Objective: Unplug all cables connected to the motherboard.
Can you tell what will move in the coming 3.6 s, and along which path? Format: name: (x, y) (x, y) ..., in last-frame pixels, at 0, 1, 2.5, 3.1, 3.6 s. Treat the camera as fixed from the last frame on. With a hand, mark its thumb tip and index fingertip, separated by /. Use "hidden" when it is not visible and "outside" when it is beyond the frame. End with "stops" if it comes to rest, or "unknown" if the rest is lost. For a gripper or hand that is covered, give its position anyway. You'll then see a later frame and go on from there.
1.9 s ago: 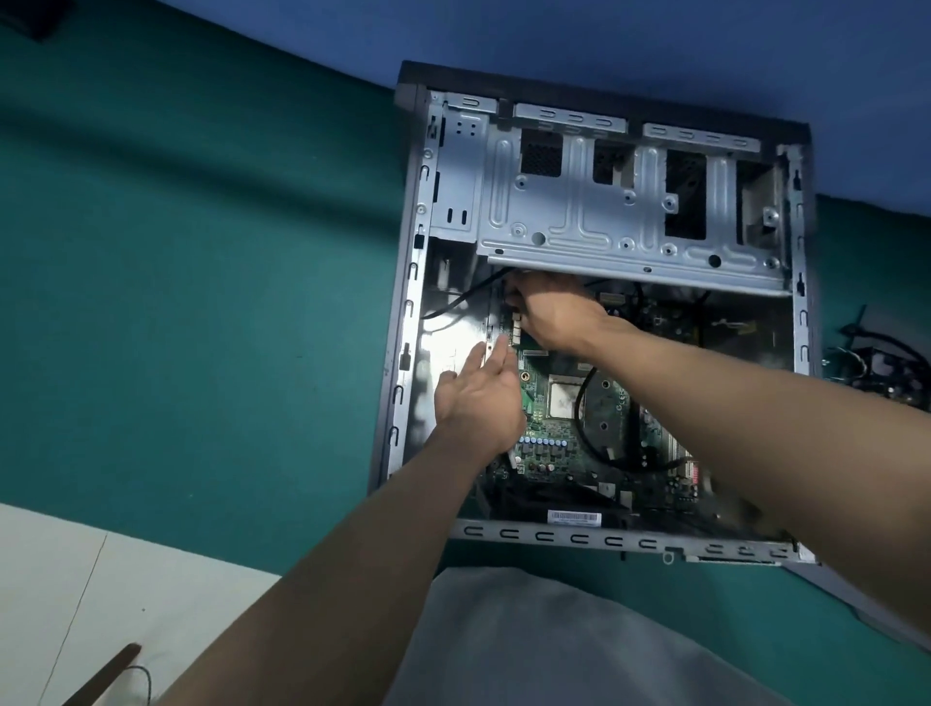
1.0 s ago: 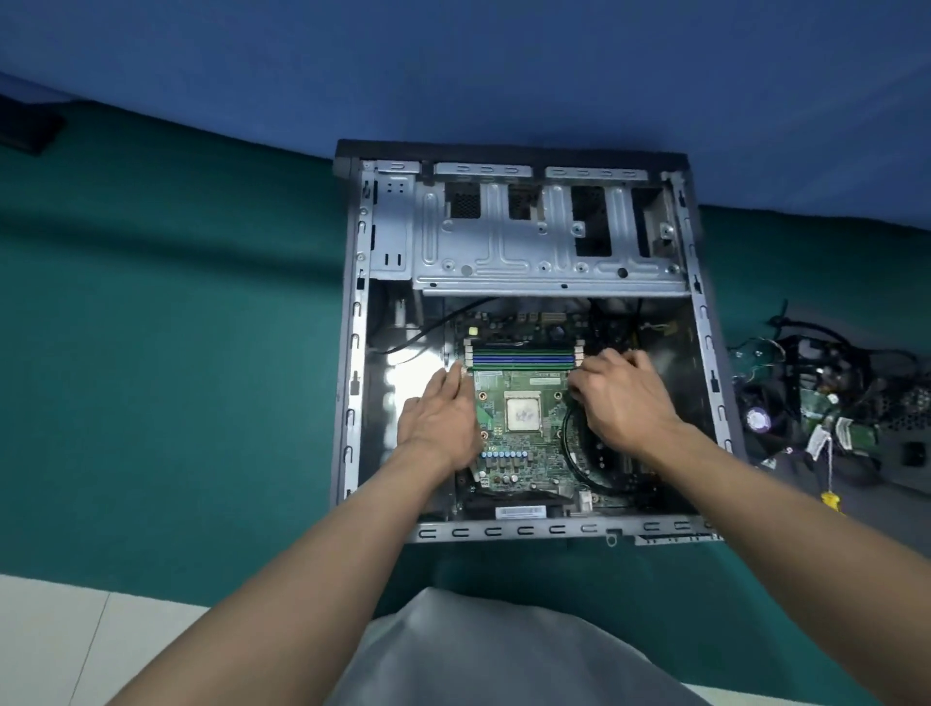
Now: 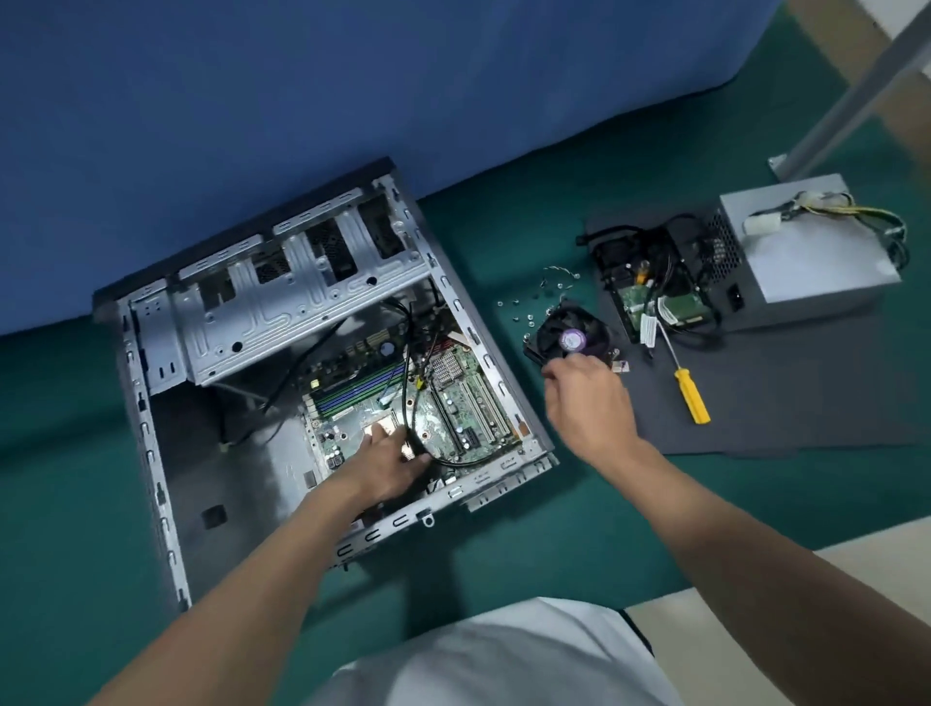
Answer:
slim silver screwdriver: hidden (548, 373) (322, 353) hidden hidden
thin black cable: (288, 381) (288, 381) (257, 463) (306, 477) (306, 477)
left hand: (431, 454)/(405, 419) (415, 453)/(397, 426) (313, 487)/(319, 472) (189, 446)/(166, 394) (210, 448)/(147, 388)
right hand: (557, 386)/(551, 383) (565, 390)/(563, 390) (318, 358)/(317, 360) (310, 363)/(319, 379) (309, 361)/(326, 382)

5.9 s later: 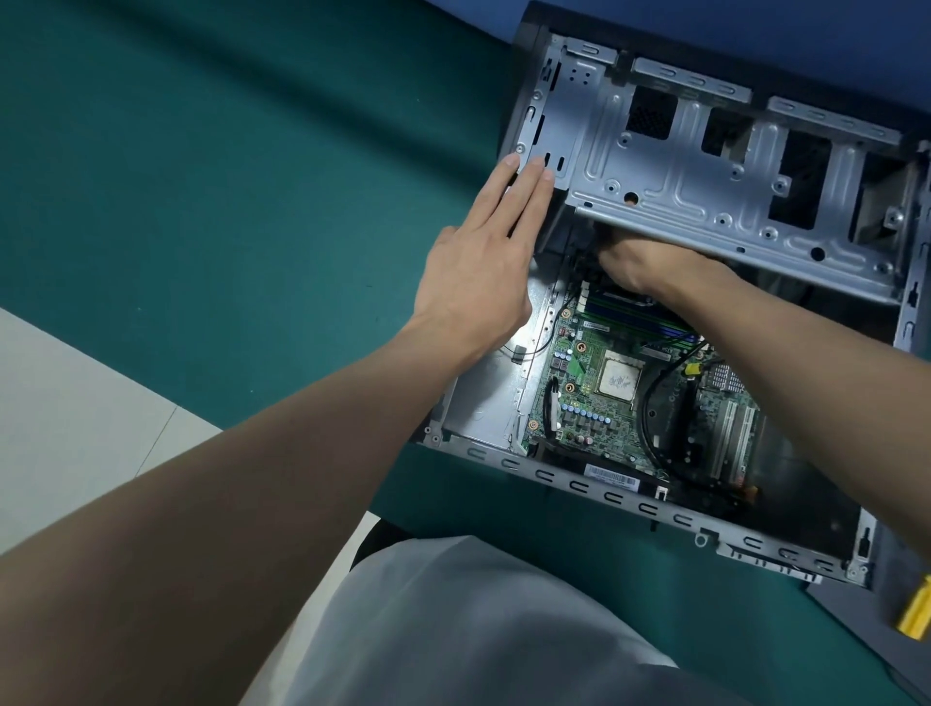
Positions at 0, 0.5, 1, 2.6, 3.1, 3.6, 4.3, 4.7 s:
slim silver screwdriver: hidden hidden hidden hidden hidden hidden (701, 322) (838, 387)
left hand: (520, 255)/(539, 161) (516, 257)/(539, 159) (523, 255)/(540, 160) (520, 258)/(539, 161) (518, 258)/(539, 161) (518, 256)/(539, 161) (676, 338)/(660, 268) (774, 373)/(774, 370)

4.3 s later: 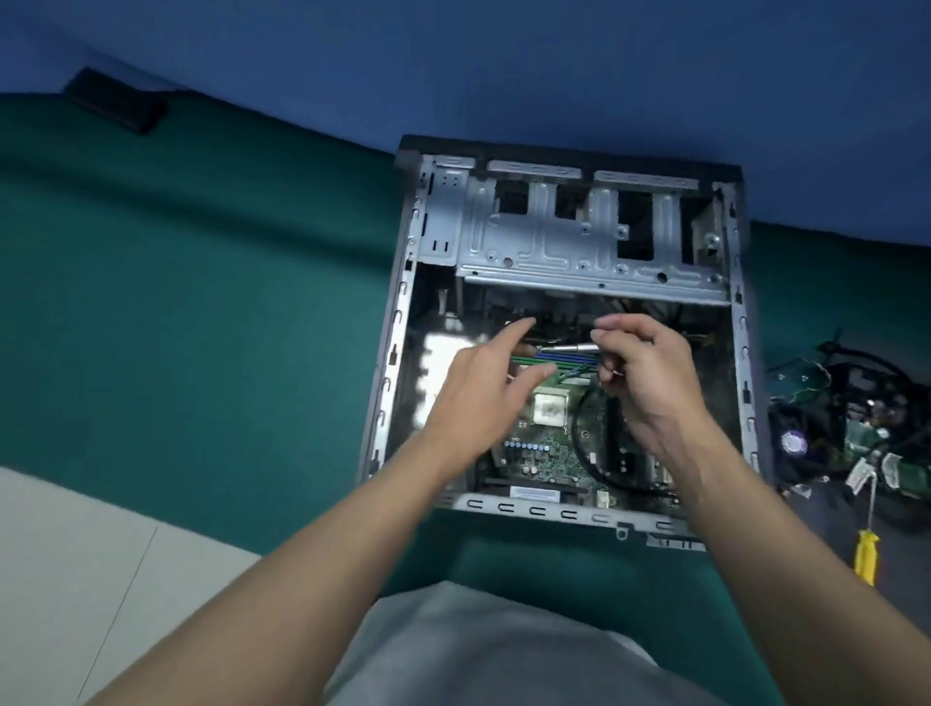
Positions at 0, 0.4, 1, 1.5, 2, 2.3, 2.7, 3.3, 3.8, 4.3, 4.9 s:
slim silver screwdriver: (582, 348) (692, 379) (890, 435) (744, 460) (726, 453) (771, 456) (742, 363) hidden hidden hidden hidden
left hand: (556, 365)/(536, 312) (638, 377)/(640, 375) (801, 475)/(803, 477) (800, 492)/(759, 483) (755, 505)/(716, 497) (738, 510)/(731, 477) (544, 312)/(533, 252) (459, 276)/(466, 240) stops
right hand: (590, 340)/(591, 327) (695, 369)/(701, 352) (887, 425)/(876, 417) (749, 465)/(728, 454) (731, 450)/(721, 455) (775, 461)/(768, 453) (743, 352)/(741, 355) (641, 332)/(632, 348) (633, 335)/(629, 354) (633, 334)/(631, 356) (621, 335)/(627, 343)

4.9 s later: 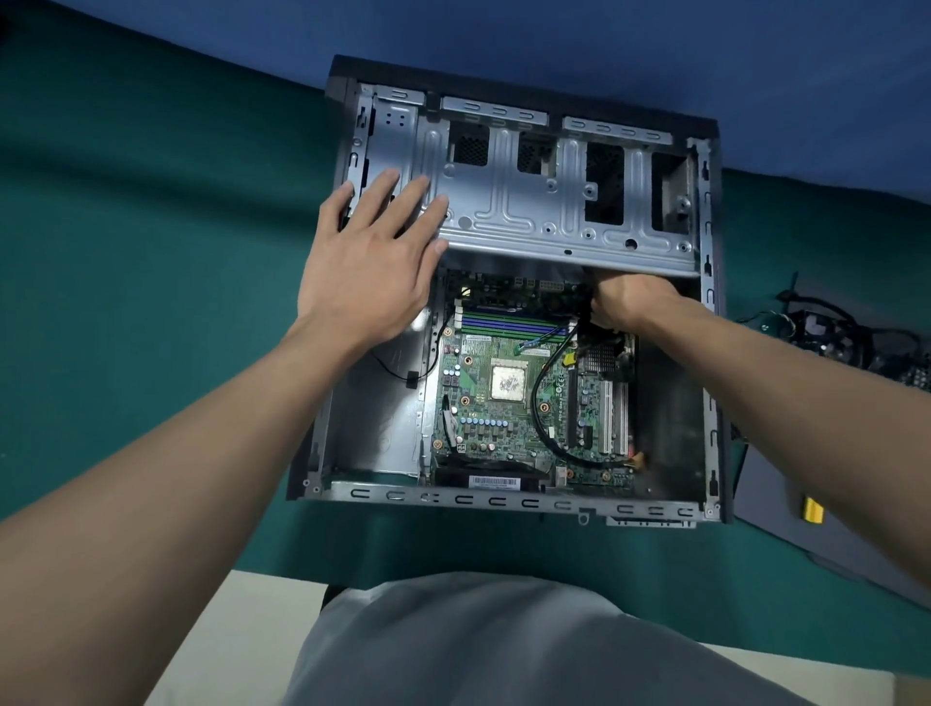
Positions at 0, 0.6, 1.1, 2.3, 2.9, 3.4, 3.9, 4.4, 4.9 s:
right hand: (600, 297)/(605, 305) (592, 275)/(601, 276) (606, 287)/(617, 309) (606, 278)/(613, 301) (611, 297)/(616, 315) (609, 285)/(616, 312) (600, 281)/(610, 307) (613, 297)/(617, 314) (638, 319)/(646, 318)

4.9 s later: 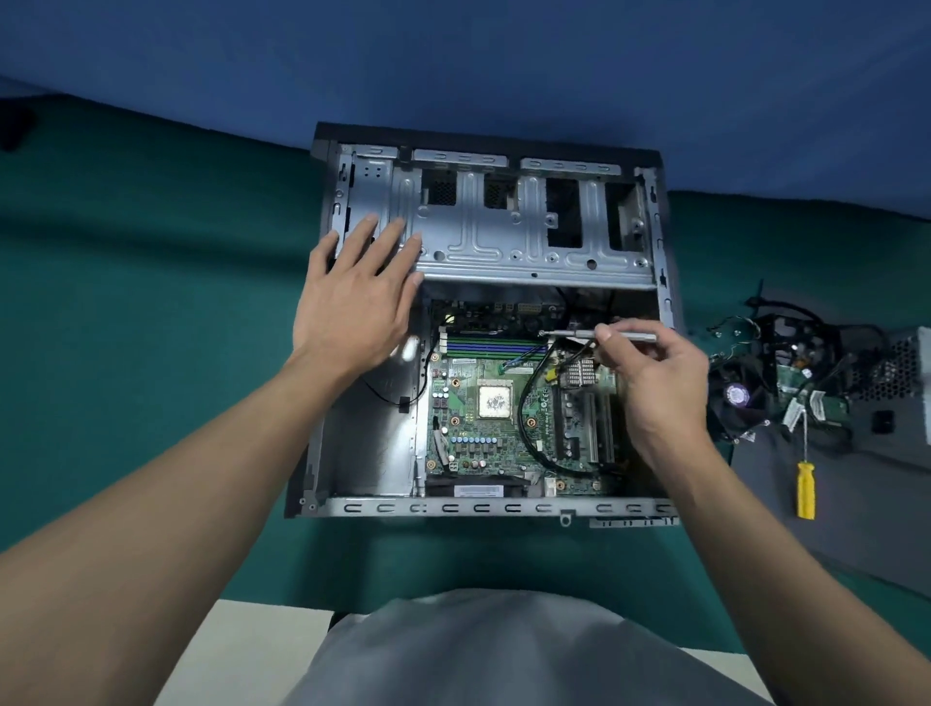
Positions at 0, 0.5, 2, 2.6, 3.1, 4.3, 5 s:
slim silver screwdriver: (599, 335) (742, 374) (779, 390) hidden hidden hidden hidden
left hand: (411, 274)/(409, 239) (678, 347)/(689, 348) (606, 443)/(578, 395) (371, 395)/(331, 327) stops
right hand: (597, 329)/(604, 328) (752, 371)/(753, 370) (789, 322)/(746, 346) (459, 332)/(464, 335) (437, 332)/(444, 332) (433, 323)/(448, 347) (419, 325)/(447, 335)

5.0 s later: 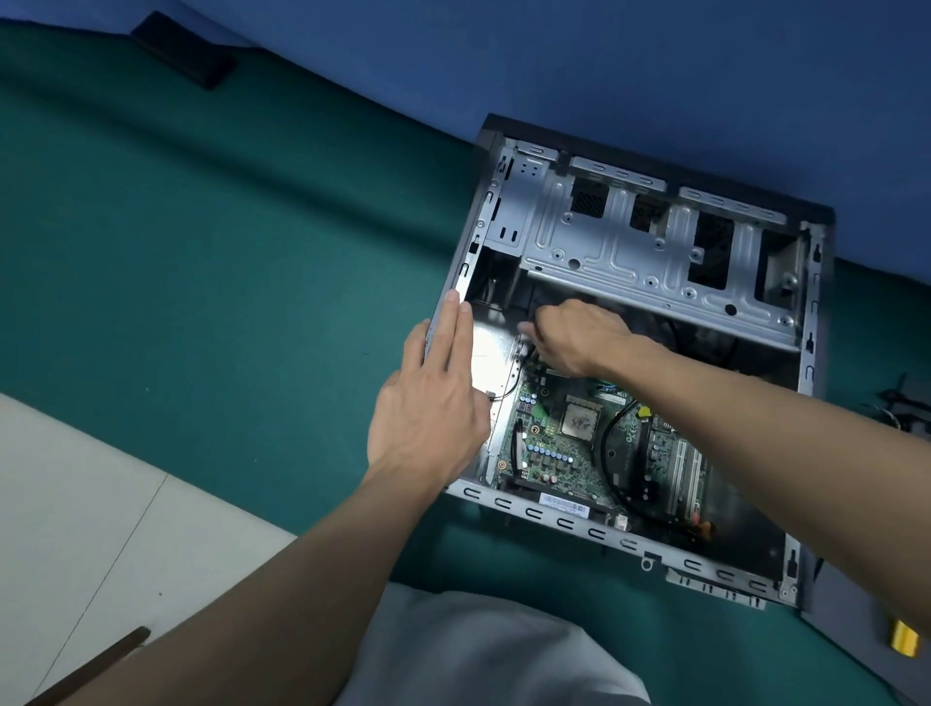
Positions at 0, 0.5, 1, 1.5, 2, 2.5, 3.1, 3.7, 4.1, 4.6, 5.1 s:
right hand: (530, 326)/(555, 342) (550, 341)/(541, 339) (519, 323)/(556, 342) (555, 330)/(555, 338) (548, 340)/(539, 340) (536, 323)/(564, 343) (552, 337)/(548, 336) (553, 331)/(556, 336) (558, 341)/(556, 344) (547, 326)/(555, 350) (555, 363)/(547, 367)

